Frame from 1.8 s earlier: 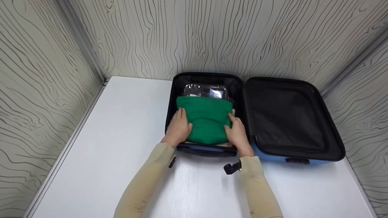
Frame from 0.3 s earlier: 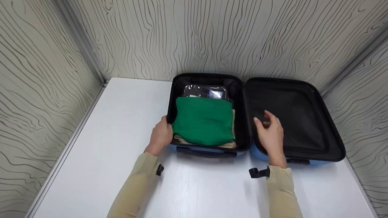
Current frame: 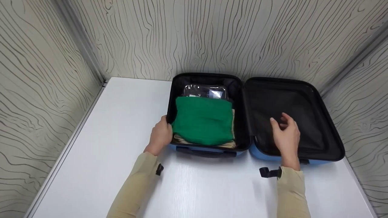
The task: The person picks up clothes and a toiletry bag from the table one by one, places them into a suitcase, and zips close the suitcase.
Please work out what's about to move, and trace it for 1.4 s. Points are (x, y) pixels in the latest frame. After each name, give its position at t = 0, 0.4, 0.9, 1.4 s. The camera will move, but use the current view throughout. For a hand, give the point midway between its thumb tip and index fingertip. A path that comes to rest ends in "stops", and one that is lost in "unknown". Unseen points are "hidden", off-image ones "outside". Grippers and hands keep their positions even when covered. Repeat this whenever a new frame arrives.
right hand: (283, 121) (299, 124) (319, 132) (339, 147)

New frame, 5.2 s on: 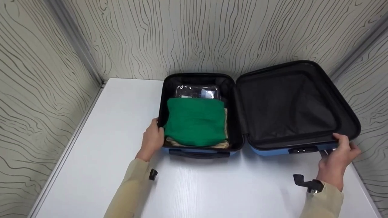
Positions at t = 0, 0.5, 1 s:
right hand: (343, 142) (352, 135) unknown

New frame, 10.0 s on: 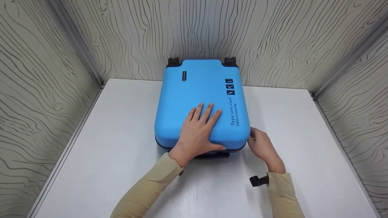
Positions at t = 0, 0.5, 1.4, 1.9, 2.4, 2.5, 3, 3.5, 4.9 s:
right hand: (250, 138) (250, 140) (253, 149) (251, 155) (242, 161) (239, 162) (228, 165) (215, 165) (195, 168)

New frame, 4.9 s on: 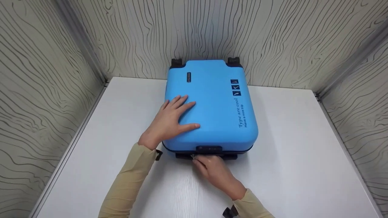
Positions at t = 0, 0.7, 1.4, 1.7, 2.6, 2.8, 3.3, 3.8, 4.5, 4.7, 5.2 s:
blue hard-shell suitcase: (209, 108) (215, 118) (213, 113) (213, 110) (214, 101) stops
left hand: (201, 119) (197, 116) (204, 124) (213, 129) (227, 124) (229, 121) stops
right hand: (198, 167) (211, 181) (241, 164) (253, 154) (268, 127) (269, 123) (270, 127) (268, 132) (267, 146) (265, 149) (260, 152)

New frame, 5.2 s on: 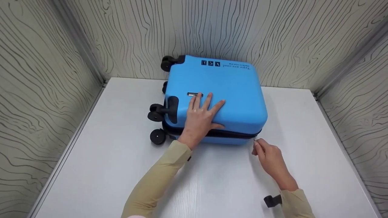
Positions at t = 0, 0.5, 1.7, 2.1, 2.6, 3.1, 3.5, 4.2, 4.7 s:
blue hard-shell suitcase: (214, 99) (214, 99) (214, 99) (215, 100) (215, 101) (214, 108) (213, 115) (213, 116) (208, 114)
left hand: (229, 119) (229, 119) (229, 121) (226, 121) (198, 112) (178, 108) (180, 105) (183, 106) (181, 109)
right hand: (258, 151) (244, 154) (200, 149) (198, 146) (202, 151) (213, 161) (221, 170) (223, 167) (227, 162)

